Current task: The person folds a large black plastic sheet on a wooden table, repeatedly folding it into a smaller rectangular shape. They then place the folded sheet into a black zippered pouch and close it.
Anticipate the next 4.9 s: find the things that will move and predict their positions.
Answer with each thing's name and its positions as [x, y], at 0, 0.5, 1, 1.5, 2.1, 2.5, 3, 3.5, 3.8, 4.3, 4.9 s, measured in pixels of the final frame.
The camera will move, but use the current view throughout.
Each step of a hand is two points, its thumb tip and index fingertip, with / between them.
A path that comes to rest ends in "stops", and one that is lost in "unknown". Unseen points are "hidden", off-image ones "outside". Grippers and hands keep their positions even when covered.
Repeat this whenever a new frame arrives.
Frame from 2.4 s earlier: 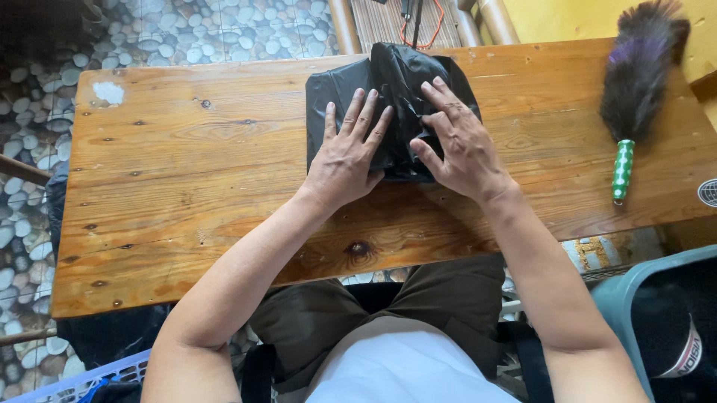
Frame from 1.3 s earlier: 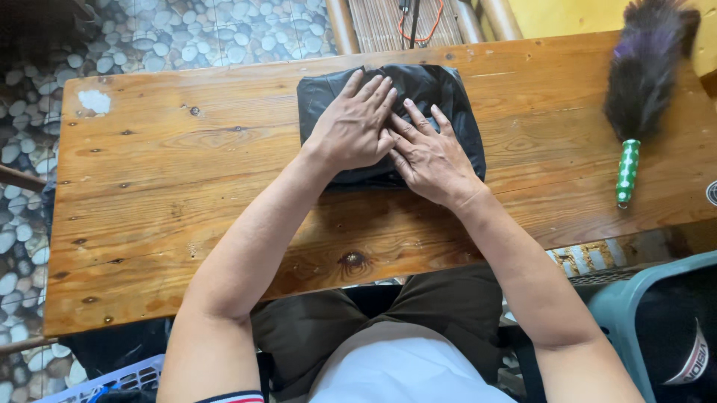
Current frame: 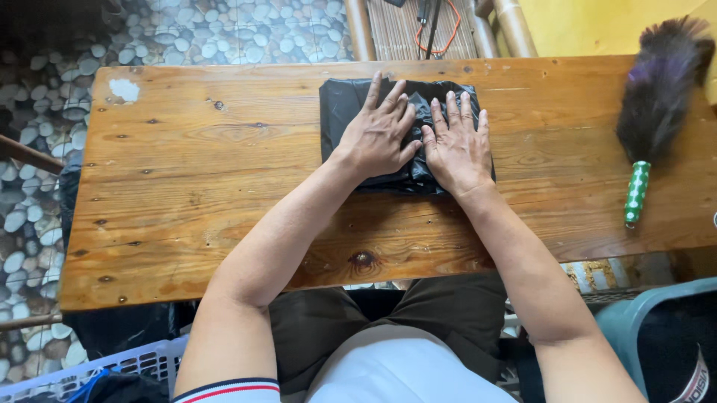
folded black plastic sheet: [403, 134] [404, 133] [407, 134] [410, 130] [403, 123] [368, 118] [359, 118] [365, 118] [372, 114] [446, 122] [461, 180]
left hand: [423, 145]/[412, 105] [418, 146]/[410, 135] [420, 146]/[409, 137] [419, 147]/[402, 135] [402, 130]/[397, 126] [363, 74]/[362, 93] [335, 75]/[315, 113] [345, 78]/[343, 104] [348, 75]/[339, 81] [402, 117]/[371, 83] [368, 201]/[398, 181]
right hand: [423, 129]/[433, 104] [425, 127]/[442, 94] [477, 151]/[484, 152] [457, 148]/[478, 145] [421, 148]/[452, 128] [382, 166]/[386, 125] [378, 163]/[356, 135] [364, 163]/[348, 143] [360, 188]/[356, 140] [444, 181]/[452, 145] [441, 225]/[465, 183]

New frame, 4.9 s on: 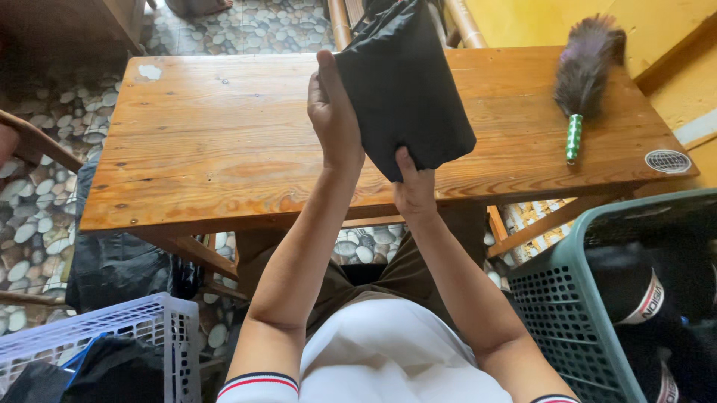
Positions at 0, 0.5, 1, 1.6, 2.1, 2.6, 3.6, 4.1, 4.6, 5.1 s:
folded black plastic sheet: [406, 92] [401, 99] [357, 101] [363, 142] [358, 121] [347, 116] [369, 101] [393, 124] [394, 124] [401, 129]
left hand: [321, 56]/[350, 71] [304, 68]/[359, 73] [351, 106]/[328, 81] [380, 148]/[363, 118] [335, 99]/[328, 101] [298, 86]/[307, 96] [366, 126]/[324, 116] [394, 159]/[357, 117] [393, 159]/[362, 117] [401, 164]/[372, 121]
right hand: [403, 151]/[424, 128] [400, 155]/[418, 131] [377, 165]/[459, 92] [384, 119]/[382, 107] [388, 128]/[435, 62] [343, 156]/[363, 109] [364, 158]/[414, 90] [413, 159]/[406, 83] [391, 165]/[403, 117] [394, 150]/[424, 138]

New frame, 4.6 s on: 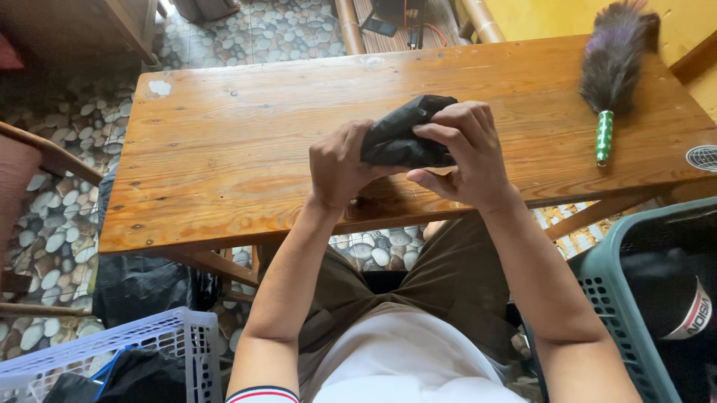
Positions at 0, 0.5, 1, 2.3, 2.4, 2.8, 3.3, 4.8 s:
folded black plastic sheet: [409, 134] [417, 139] [420, 139] [398, 141] [396, 133] [379, 110] [369, 125] [364, 139]
left hand: [408, 169]/[375, 126] [417, 174]/[385, 131] [425, 176]/[391, 135] [397, 170]/[360, 138] [390, 159]/[353, 139] [357, 132]/[333, 142] [336, 126]/[329, 108] [320, 127]/[305, 112]
right hand: [407, 179]/[419, 128] [410, 164]/[442, 148] [419, 163]/[436, 100] [412, 111]/[420, 101] [440, 101]/[441, 60] [377, 141]/[390, 120] [371, 145]/[386, 127] [344, 141]/[353, 105]

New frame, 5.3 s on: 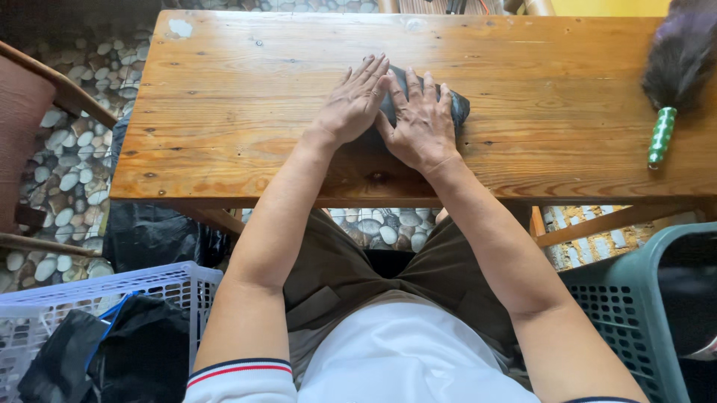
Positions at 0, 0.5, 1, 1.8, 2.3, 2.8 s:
folded black plastic sheet: [406, 110] [406, 110] [406, 105] [401, 103] [398, 105] [391, 106]
left hand: [389, 83]/[389, 60] [387, 85]/[388, 65] [386, 86]/[388, 65] [375, 72]/[352, 90] [378, 73]/[358, 93] [360, 73]/[337, 83]
right hand: [374, 116]/[389, 77] [374, 115]/[388, 75] [373, 117]/[389, 76] [377, 113]/[393, 73] [372, 117]/[367, 89] [377, 155]/[358, 95]

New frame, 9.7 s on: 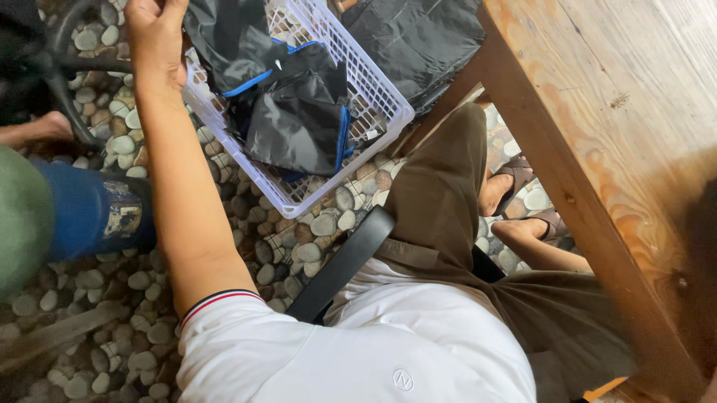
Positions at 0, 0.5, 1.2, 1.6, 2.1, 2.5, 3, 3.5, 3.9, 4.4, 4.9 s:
black pouch with blue zipper: [230, 39] [488, 22] outside outside outside outside outside outside outside outside outside

